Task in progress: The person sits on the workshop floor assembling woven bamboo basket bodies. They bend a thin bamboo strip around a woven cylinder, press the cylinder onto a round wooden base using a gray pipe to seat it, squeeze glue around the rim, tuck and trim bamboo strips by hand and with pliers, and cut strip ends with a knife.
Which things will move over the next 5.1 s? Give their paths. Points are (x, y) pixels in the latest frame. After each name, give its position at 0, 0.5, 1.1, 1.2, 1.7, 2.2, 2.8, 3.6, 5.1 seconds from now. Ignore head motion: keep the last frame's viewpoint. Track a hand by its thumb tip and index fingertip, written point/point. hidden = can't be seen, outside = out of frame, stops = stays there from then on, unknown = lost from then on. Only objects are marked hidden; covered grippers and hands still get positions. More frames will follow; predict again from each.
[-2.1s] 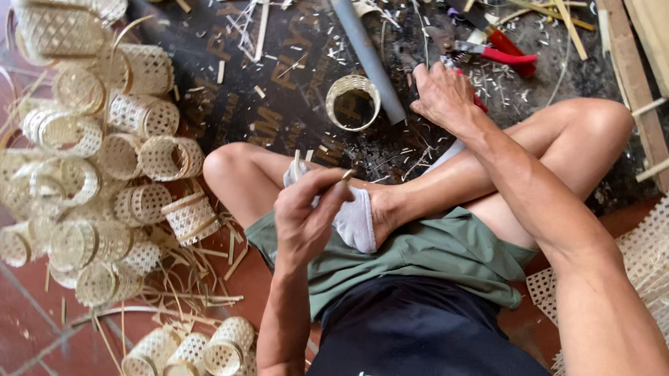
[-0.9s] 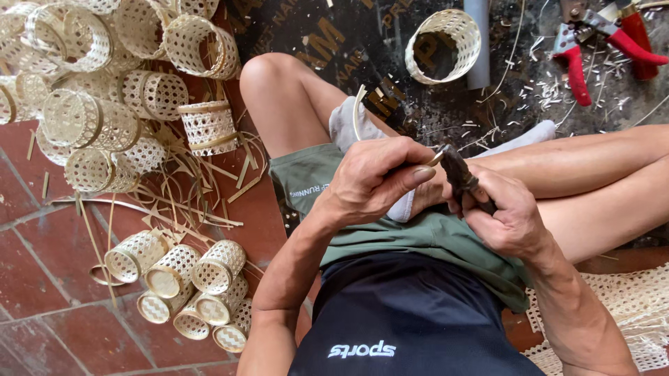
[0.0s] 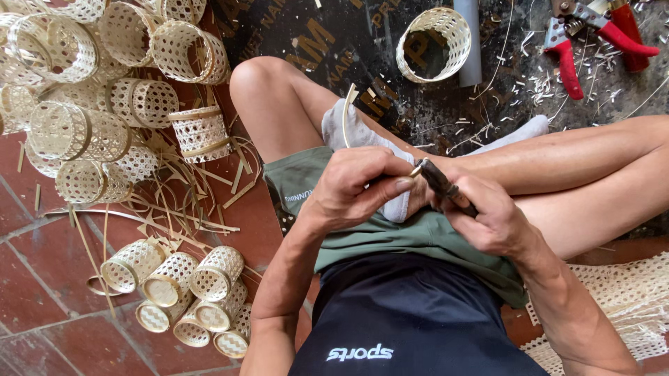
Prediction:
thin flexible bamboo strip: (353, 153) (355, 153) (367, 160) (364, 154) (352, 144) (367, 147) (378, 138) (359, 147) (381, 154)
dark-handled pliers: (439, 183) (441, 199) (424, 204) (431, 200) (465, 185) (477, 158) (473, 186) (474, 191) (521, 50)
left hand: (413, 183)/(409, 174) (411, 189)/(405, 183) (413, 201)/(407, 195) (410, 192)/(406, 182) (277, 62)/(303, 37) (427, 151)/(440, 126) (448, 185)/(457, 165) (451, 186)/(453, 169) (316, 105)/(332, 96)
right hand: (453, 209)/(457, 202) (449, 220)/(443, 211) (442, 235)/(437, 228) (443, 226)/(440, 212) (462, 180)/(467, 177) (475, 188)/(478, 171) (475, 222)/(480, 218) (479, 200)/(485, 197) (513, 82)/(525, 66)

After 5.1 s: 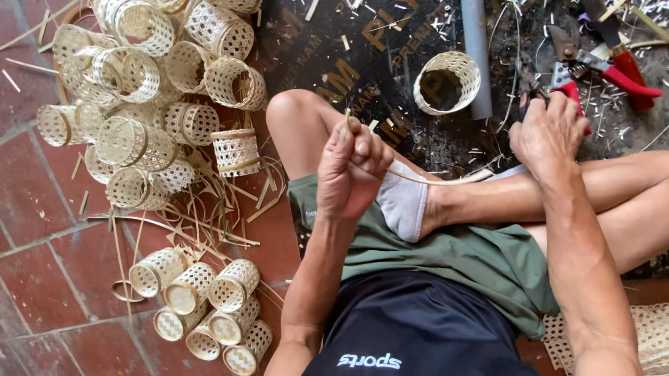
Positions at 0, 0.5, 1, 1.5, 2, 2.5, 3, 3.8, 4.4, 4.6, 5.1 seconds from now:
thin flexible bamboo strip: (395, 173) (453, 180) (440, 218) (490, 157) (558, 156) (527, 142) (476, 159) (437, 72) stops
woven bamboo cylinder: (447, 84) (447, 84) (447, 84) (447, 84) (447, 84) (436, 99) (444, 87) (435, 98) stops
left hand: (341, 129)/(354, 121) (340, 151)/(352, 152) (400, 236)/(402, 231) (409, 168)/(415, 161) (457, 131)/(451, 114) (406, 122)/(405, 116) (372, 135)/(392, 126) (413, 139)/(417, 125) (413, 131)/(405, 132) (414, 128)/(407, 130) (412, 135)/(410, 128)
right hand: (522, 120)/(533, 106) (565, 169)/(519, 176) (473, 225)/(469, 225) (582, 161)/(563, 153) (668, 210)/(636, 201) (628, 214)/(597, 202) (616, 146)/(577, 152) (444, 140)/(449, 125) (448, 138)/(453, 131) (448, 138)/(452, 132) (437, 129)/(448, 130)

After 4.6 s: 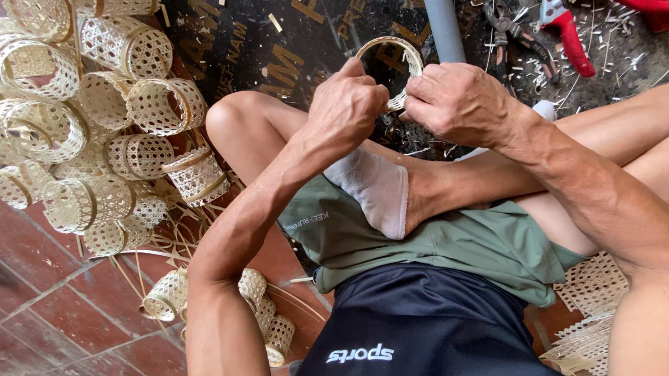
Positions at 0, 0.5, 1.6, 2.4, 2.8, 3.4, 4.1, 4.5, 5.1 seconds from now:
thin flexible bamboo strip: (388, 40) (388, 34) (393, 35) (380, 107) (391, 203) (386, 221) (384, 177) (398, 210) (412, 236)
woven bamboo cylinder: (390, 74) (391, 69) (395, 69) (386, 146) (367, 175) (374, 195) (386, 221) (403, 255) (415, 272)
left hand: (378, 105)/(371, 109) (377, 116)/(372, 109) (380, 119)/(373, 112) (368, 194)/(379, 182) (352, 219)/(358, 209) (356, 224)/(368, 219) (368, 265)/(384, 253) (381, 299)/(399, 287) (396, 314)/(411, 297)
right hand: (419, 113)/(422, 105) (405, 104)/(417, 104) (410, 99)/(415, 102) (404, 186)/(403, 173) (368, 135)/(379, 125) (366, 161)/(377, 151) (449, 238)/(423, 229) (450, 286)/(438, 272) (437, 311)/(437, 297)

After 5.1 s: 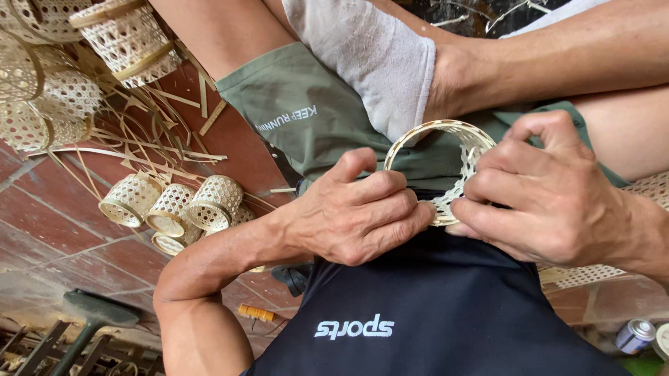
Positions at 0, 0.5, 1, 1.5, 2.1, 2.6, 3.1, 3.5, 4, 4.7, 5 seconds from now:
thin flexible bamboo strip: (437, 124) (430, 147) (431, 145) (436, 86) (439, 72) (419, 41) (416, 45) (423, 47) (412, 45) (406, 47) (399, 49)
woven bamboo cylinder: (441, 172) (433, 179) (434, 180) (435, 138) (434, 135) (418, 95) (418, 103) (425, 104) (412, 89) (402, 106) (394, 105)
left hand: (401, 226)/(426, 206) (405, 221)/(421, 206) (394, 238)/(431, 214) (405, 189)/(436, 169) (400, 184)/(427, 146) (404, 177)/(425, 152) (364, 117)/(350, 81) (394, 100)/(388, 72) (444, 163)/(456, 143) (394, 66)/(378, 39) (383, 79)/(376, 54)
right hand: (454, 225)/(460, 208) (452, 210)/(462, 206) (455, 225)/(461, 216) (469, 182)/(460, 161) (508, 156)/(493, 120) (474, 110)/(479, 91) (476, 114)/(485, 98) (477, 143)/(482, 124) (475, 126)/(494, 95) (423, 60)/(431, 49) (422, 62)/(442, 74)

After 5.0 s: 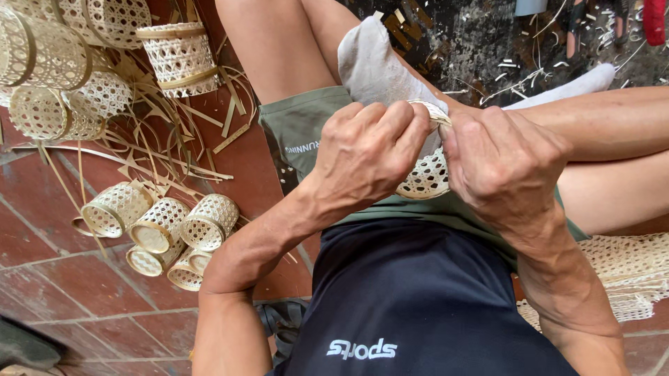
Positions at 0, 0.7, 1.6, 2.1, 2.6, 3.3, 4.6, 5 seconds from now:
thin flexible bamboo strip: (434, 113) (427, 125) (441, 123) (416, 128) (392, 133) outside outside outside
woven bamboo cylinder: (424, 153) (422, 156) (428, 161) (435, 174) (424, 184) outside (438, 11) (428, 17)
left hand: (417, 133)/(416, 114) (409, 138)/(411, 121) (423, 141)/(433, 111) (432, 143)/(426, 130) (382, 130)/(384, 118) (416, 18)/outside outside outside
right hand: (449, 125)/(465, 135) (450, 147)/(450, 118) (454, 142)/(451, 118) (463, 145)/(450, 121) (478, 180)/(481, 146) outside outside outside

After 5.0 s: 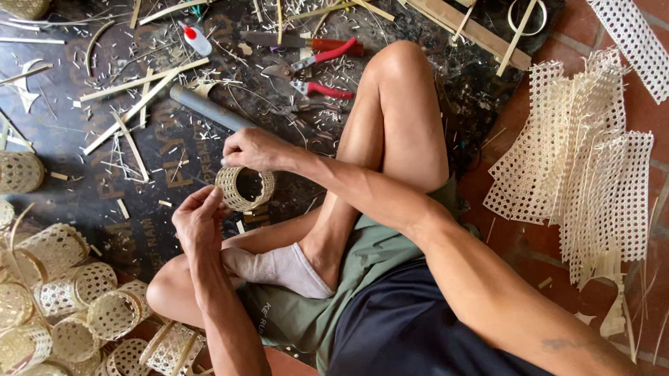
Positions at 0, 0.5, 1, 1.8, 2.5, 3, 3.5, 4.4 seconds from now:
thin flexible bamboo strip: (246, 170) (237, 152) stops
woven bamboo cylinder: (246, 186) (243, 166) stops
wide flat bamboo strip: (517, 37) (517, 37) (516, 9) outside (240, 52) outside outside outside
long flat bamboo strip: (279, 19) (279, 19) (279, 19) outside (276, 20) outside hidden hidden
left hand: (213, 191)/(212, 187) (203, 314)/(210, 299) (187, 145)/(184, 151) (269, 31)/(279, 30) (282, 108)/(278, 94) (229, 25)/(206, 13) outside (147, 70)/(137, 52)
right hand: (221, 163)/(225, 158) (512, 27)/(516, 28) (502, 60)/(504, 56) (393, 24)/(387, 24) (295, 107)/(290, 99) (227, 75)/(228, 69) (239, 87)/(240, 80) (342, 28)/(339, 15)

